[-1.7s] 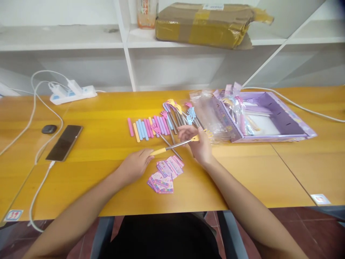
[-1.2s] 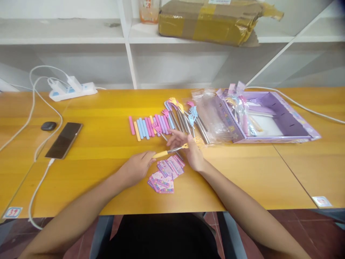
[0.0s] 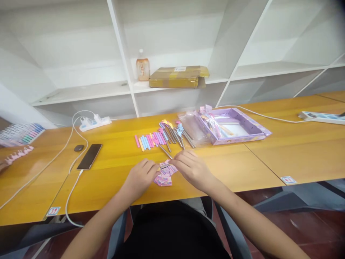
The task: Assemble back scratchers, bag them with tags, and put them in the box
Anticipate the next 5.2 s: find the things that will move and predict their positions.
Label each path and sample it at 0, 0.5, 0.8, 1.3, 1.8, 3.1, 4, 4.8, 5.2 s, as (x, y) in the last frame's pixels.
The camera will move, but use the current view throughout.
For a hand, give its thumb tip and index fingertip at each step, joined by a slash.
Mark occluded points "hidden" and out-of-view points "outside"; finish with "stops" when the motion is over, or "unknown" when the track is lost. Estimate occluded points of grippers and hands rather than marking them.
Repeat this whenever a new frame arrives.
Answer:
yellow telescopic back scratcher: (165, 167) (167, 161) (174, 161) (172, 164) (172, 162) (169, 164) (177, 163) (164, 172) (162, 172)
left hand: (159, 172)/(158, 169) (135, 167)/(135, 167) (115, 171)/(114, 171) (113, 171)/(115, 169) (133, 174)/(138, 170) (105, 173)/(107, 171) (112, 175)/(121, 167) (153, 175)/(154, 174) (143, 173)/(144, 171)
right hand: (176, 164)/(169, 164) (207, 158)/(199, 156) (235, 152)/(233, 152) (231, 158)/(230, 158) (209, 155)/(206, 156) (231, 154)/(232, 156) (235, 155)/(233, 156) (176, 169)/(173, 170) (184, 167)/(181, 170)

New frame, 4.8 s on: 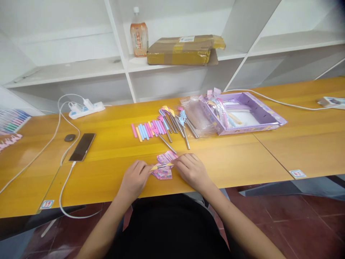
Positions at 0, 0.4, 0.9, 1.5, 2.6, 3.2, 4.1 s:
yellow telescopic back scratcher: (163, 166) (161, 166) (169, 153) (173, 152) (154, 136) (152, 137) hidden
clear plastic bag: hidden hidden hidden hidden (197, 112) (197, 115) (173, 110)
left hand: (151, 169)/(152, 168) (139, 167)/(141, 165) (104, 162)/(104, 159) (118, 163)/(119, 162) (149, 143)/(149, 146) (148, 145)/(149, 146) unknown
right hand: (176, 163)/(173, 164) (185, 161)/(182, 163) (235, 146)/(235, 146) (224, 143)/(223, 144) (197, 119)/(201, 114) (201, 122)/(202, 121) (178, 127)/(177, 129)

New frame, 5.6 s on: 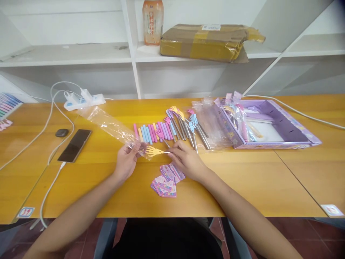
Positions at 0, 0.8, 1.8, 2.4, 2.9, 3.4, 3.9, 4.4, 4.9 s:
yellow telescopic back scratcher: (166, 153) (164, 156) (142, 147) (136, 138) (152, 147) (151, 148) (154, 152) (152, 194) (154, 215)
clear plastic bag: (113, 128) (126, 133) (130, 139) (135, 138) (149, 142) (146, 140) (151, 145) (153, 196) (154, 211)
left hand: (140, 143)/(141, 144) (148, 150)/(149, 149) (153, 155)/(155, 156) (151, 153)/(153, 147) (159, 167)/(162, 160) (161, 169)/(161, 162) (160, 171)/(161, 163) (151, 154)/(149, 157) (156, 157)/(150, 167)
right hand: (170, 154)/(167, 154) (166, 158)/(163, 157) (161, 169)/(167, 168) (166, 168)/(161, 167) (165, 167)/(164, 167) (162, 166)/(162, 158) (163, 172)/(166, 171) (166, 192)/(168, 192) (168, 173)/(170, 167)

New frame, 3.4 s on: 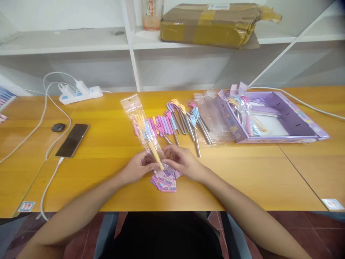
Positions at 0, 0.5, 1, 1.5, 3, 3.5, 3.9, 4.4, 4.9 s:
yellow telescopic back scratcher: (150, 142) (153, 147) (152, 189) (154, 210) (155, 209) stops
clear plastic bag: (146, 135) (150, 140) (153, 191) (154, 206) (156, 203) stops
pink paper tag: hidden hidden (167, 164) (167, 164) (163, 154) (162, 158) (160, 159) (160, 163) (160, 166)
left hand: (161, 165)/(161, 157) (160, 167)/(161, 158) (151, 149)/(149, 152) (155, 152)/(150, 162) (162, 168)/(157, 155) (162, 168)/(158, 155) (160, 168)/(160, 154) (160, 168)/(160, 158) (161, 172)/(160, 148)
right hand: (162, 161)/(162, 153) (162, 168)/(166, 166) (166, 188)/(168, 187) (168, 168)/(170, 161) (166, 155)/(167, 153) (164, 162)/(163, 158) (173, 151)/(163, 157) (176, 149)/(163, 155) (171, 152)/(161, 145)

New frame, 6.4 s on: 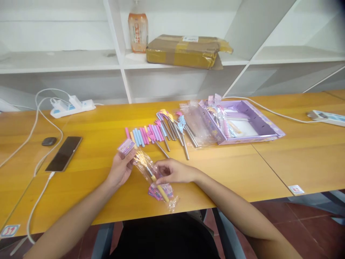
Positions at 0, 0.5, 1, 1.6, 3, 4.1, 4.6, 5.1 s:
yellow telescopic back scratcher: (153, 176) (167, 143) (194, 130) (218, 119) stops
clear plastic bag: (149, 174) (164, 139) (192, 126) (217, 115) stops
pink paper tag: (126, 147) (147, 111) (181, 103) (211, 97) stops
pink handle grip: (128, 134) (128, 134) (128, 134) (127, 135) (141, 155) (147, 161) (149, 162) (150, 163)
metal scratcher rod with pink claw: (188, 128) (188, 128) (188, 128) (188, 125) (201, 125) (178, 148) stops
left hand: (135, 150)/(132, 145) (126, 146)/(131, 144) (131, 149)/(133, 147) (130, 147)/(131, 139) (142, 156)/(145, 154) (147, 163)/(153, 158) (147, 165)/(152, 162) (147, 166)/(154, 162)
right hand: (155, 185)/(158, 177) (170, 150)/(169, 144) unknown

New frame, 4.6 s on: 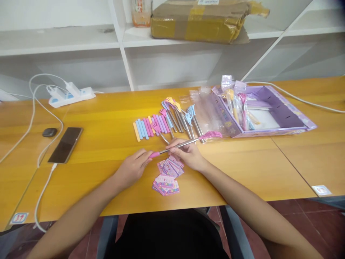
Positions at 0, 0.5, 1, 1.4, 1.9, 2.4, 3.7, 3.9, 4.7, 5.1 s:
pink handle grip: (153, 155) (154, 157) (152, 155) (152, 155) (155, 161) (156, 163) (148, 172) (149, 179) (98, 170) (100, 170)
metal scratcher rod with pink claw: (187, 143) (188, 145) (184, 145) (182, 146) (178, 152) (174, 156) (173, 176) (175, 193) (187, 171) (193, 174)
left hand: (151, 159)/(155, 155) (151, 160)/(158, 155) (150, 158)/(156, 153) (150, 159)/(156, 153) (153, 164)/(158, 159) (154, 166)/(159, 161) (149, 180)/(150, 169) (153, 183)/(152, 176) (97, 173)/(102, 166) (97, 177)/(102, 168)
right hand: (170, 149)/(167, 149) (168, 152)/(165, 152) (198, 132)/(174, 137) (200, 129)/(179, 136) (191, 139)/(169, 148) (183, 145)/(160, 147) (185, 165)/(175, 165) (186, 176)/(175, 177) (259, 149)/(260, 151) (265, 154)/(264, 153)

